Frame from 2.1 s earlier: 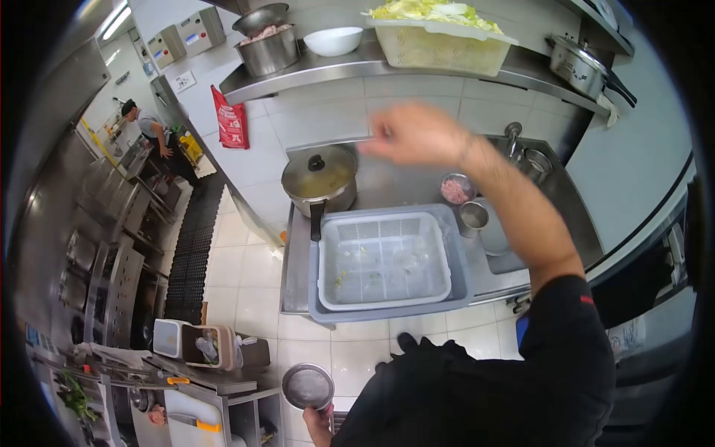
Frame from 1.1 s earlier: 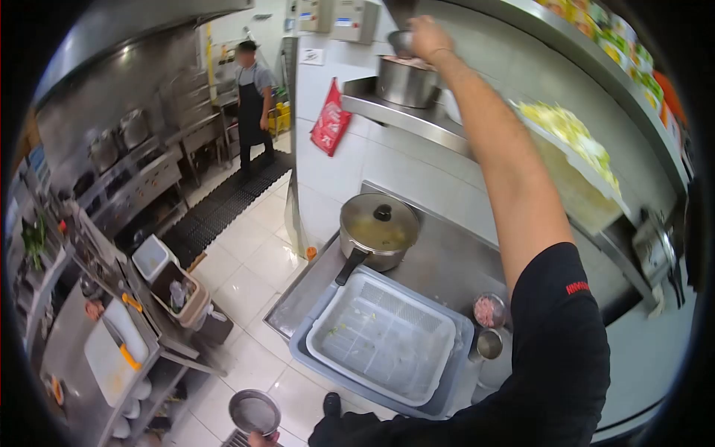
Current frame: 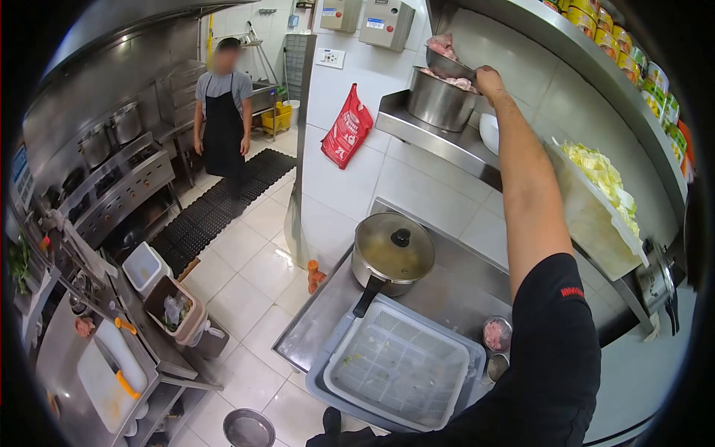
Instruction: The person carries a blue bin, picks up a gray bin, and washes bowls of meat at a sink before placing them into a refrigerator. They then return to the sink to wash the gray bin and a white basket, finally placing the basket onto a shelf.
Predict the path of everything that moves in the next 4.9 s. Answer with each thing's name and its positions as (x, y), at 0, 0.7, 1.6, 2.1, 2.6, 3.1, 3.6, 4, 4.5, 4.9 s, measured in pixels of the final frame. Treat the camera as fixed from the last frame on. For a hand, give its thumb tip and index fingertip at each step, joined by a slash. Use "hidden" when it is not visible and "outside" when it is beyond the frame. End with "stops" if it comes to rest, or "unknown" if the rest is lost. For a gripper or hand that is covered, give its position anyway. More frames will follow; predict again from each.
empty steel bowl: (249, 429) (251, 420) (252, 425) (254, 438) outside (351, 439) (489, 383) (504, 376) (504, 360) (504, 360)
small steel cup: (498, 368) (498, 368) (498, 368) (498, 368) (498, 368) (500, 369) (499, 386) (507, 383) (516, 378) (516, 378)
steel bowl of chopped pink meat: (497, 334) (497, 334) (497, 334) (497, 334) (497, 334) (497, 334) (497, 334) (497, 334) (493, 336) (528, 420)
left hand: (256, 445)/(251, 442) (250, 432)/(255, 431) (261, 437)/(265, 436) outside/(261, 446) outside outside (504, 399)/(496, 401) (509, 384)/(506, 388) (507, 426)/(504, 423) outside
right hand: (475, 71)/(476, 70) (475, 71)/(470, 67) (485, 284)/(486, 270) (538, 354)/(539, 351) (517, 357)/(516, 351) (506, 385)/(508, 382) (508, 384)/(507, 383) (529, 390)/(528, 390) (498, 343)/(495, 346) (526, 434)/(524, 430)

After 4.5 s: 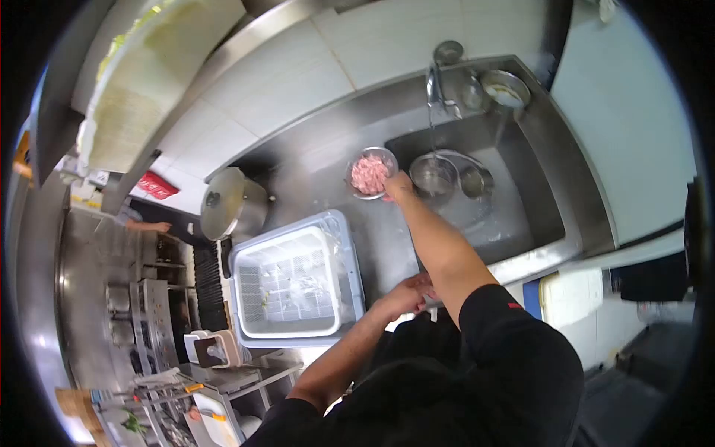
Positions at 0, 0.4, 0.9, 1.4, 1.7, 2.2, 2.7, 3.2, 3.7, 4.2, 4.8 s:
steel bowl of chopped pink meat: (371, 173) (478, 255) (563, 409) outside outside (613, 443) hidden hidden hidden hidden hidden
left hand: (431, 286)/(437, 277) (457, 328)/(460, 328) (569, 378)/(569, 374) unknown
right hand: (379, 178)/(389, 178) (490, 276)/(494, 267) (553, 418)/(553, 417) outside outside outside unknown

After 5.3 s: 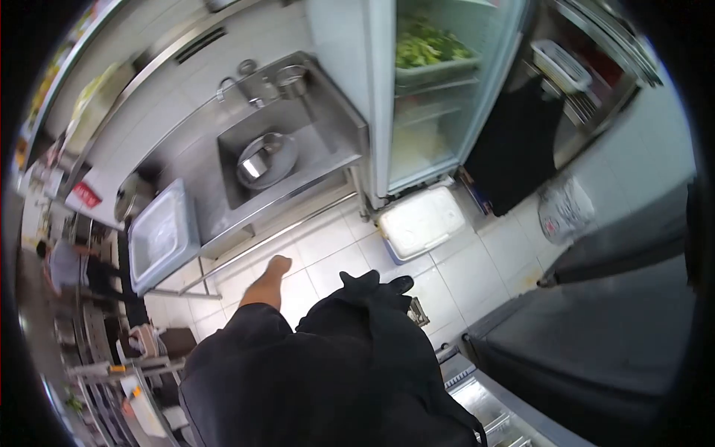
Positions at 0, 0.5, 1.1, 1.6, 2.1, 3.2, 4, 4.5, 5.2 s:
white plastic basket: (156, 235) (156, 235) (156, 235) (156, 235) (156, 235) (129, 225) (121, 191) (196, 155) (249, 148)
crumpled clear plastic wrap: hidden (164, 224) (164, 224) (139, 247) (131, 222) (135, 271) (156, 234) (169, 211) (168, 237)
left hand: (293, 262)/(289, 266) (215, 297)/(204, 302) (178, 232)/(167, 224) (141, 252)/(143, 251) (139, 225)/(137, 223) (133, 277)/(136, 276) (156, 237)/(150, 234) (185, 216)/(176, 209) (175, 244)/(174, 233)
right hand: (436, 355)/(433, 355) (432, 316)/(431, 317) (208, 214)/(211, 203) (178, 199)/(177, 193) (139, 218)/(140, 217) (138, 206)/(135, 204) (126, 167)/(126, 163) (212, 150)/(219, 143) (249, 172)/(253, 176)

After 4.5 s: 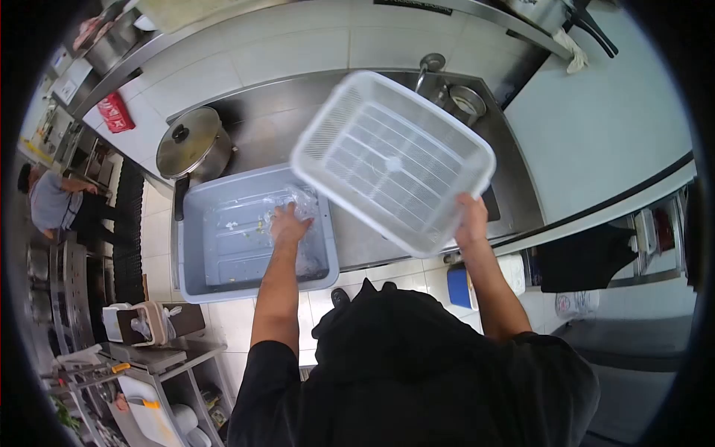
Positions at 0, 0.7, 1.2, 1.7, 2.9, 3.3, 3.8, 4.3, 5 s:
white plastic basket: (393, 163) (408, 163) (408, 177) stops
blue-gray plastic bin: (257, 232) (257, 232) (257, 232) (257, 232) (257, 232) (257, 232) (257, 232) (257, 232) (276, 238)
crumpled clear plastic wrap: (290, 209) (296, 257) (281, 226) (289, 239) outside (194, 409) (138, 346) (150, 322) (140, 318)
left hand: (310, 222)/(290, 201) (300, 267)/(289, 242) (288, 227)/(284, 218) (309, 255)/(296, 248) outside (193, 406)/(187, 403) (136, 340)/(139, 345) (151, 319)/(151, 325) (137, 315)/(132, 324)
right hand: (460, 195)/(460, 186) (416, 201)/(414, 205) (325, 211)/(326, 206) (290, 227)/(274, 245) outside (180, 394)/(187, 408) (160, 338)/(163, 333) (309, 270)/(333, 272) (330, 239)/(351, 238)

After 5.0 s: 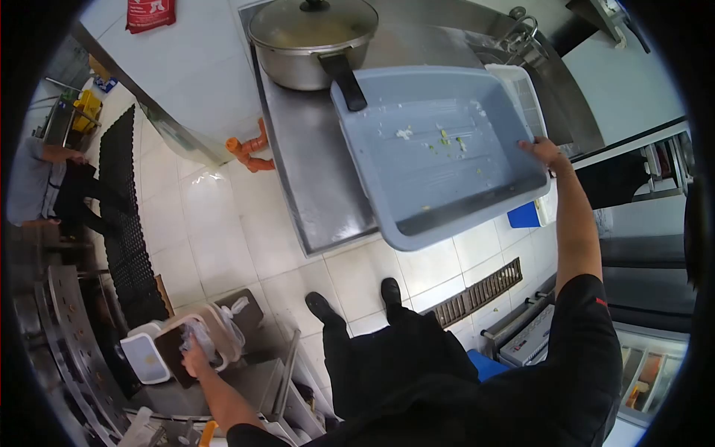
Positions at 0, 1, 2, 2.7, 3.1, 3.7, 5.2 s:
blue-gray plastic bin: (440, 152) (482, 308) (92, 330) (116, 358) (103, 354) (122, 282) (442, 195)
left hand: (192, 334)/(184, 351) (205, 351)/(206, 349) (107, 377)/(106, 378) (141, 386)/(146, 381) (132, 394)/(134, 389) (142, 357)/(142, 361) (310, 322)/(307, 317)
right hand: (523, 145)/(529, 146) (627, 310)/(624, 269) (73, 365)/(68, 359) (81, 358)/(74, 359) (75, 364)/(70, 366) (111, 315)/(111, 308) (549, 189)/(549, 190)

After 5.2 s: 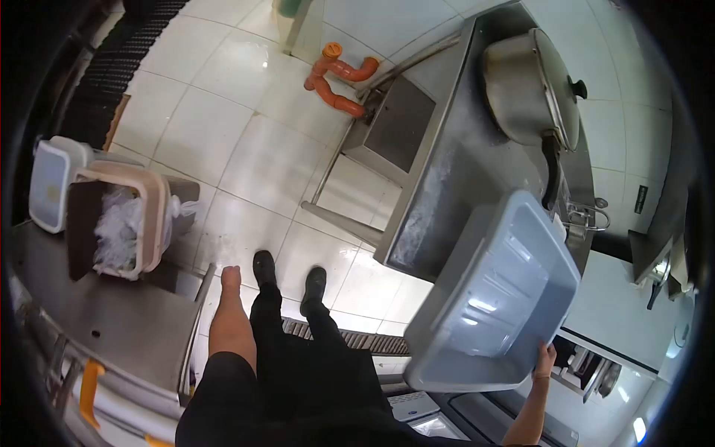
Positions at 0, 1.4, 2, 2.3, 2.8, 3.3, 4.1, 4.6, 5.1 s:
white plastic basket: (547, 258) (547, 258) (547, 258) (547, 258) (547, 258) (547, 258) (547, 258) (544, 255) (568, 253)
blue-gray plastic bin: (497, 296) (514, 268) (492, 268) (466, 272) (475, 272) (519, 296) (555, 252) stops
dish sponge: hidden hidden hidden hidden hidden hidden (606, 258) (596, 240) (606, 255)
left hand: (240, 274)/(239, 267) (182, 229)/(141, 238) (137, 172)/(131, 175) (133, 162)/(123, 169) (215, 189)/(214, 200) (495, 311)/(489, 294) (594, 279)/(605, 271) (562, 236)/(567, 225) (586, 246)/(584, 239)
right hand: (542, 341)/(538, 340) (524, 323)/(537, 313) (528, 312)/(530, 311) (530, 320)/(531, 325) (519, 337)/(513, 334) (539, 328)/(533, 323) (567, 280)/(565, 273) (587, 236)/(587, 232) (598, 247)/(594, 245)

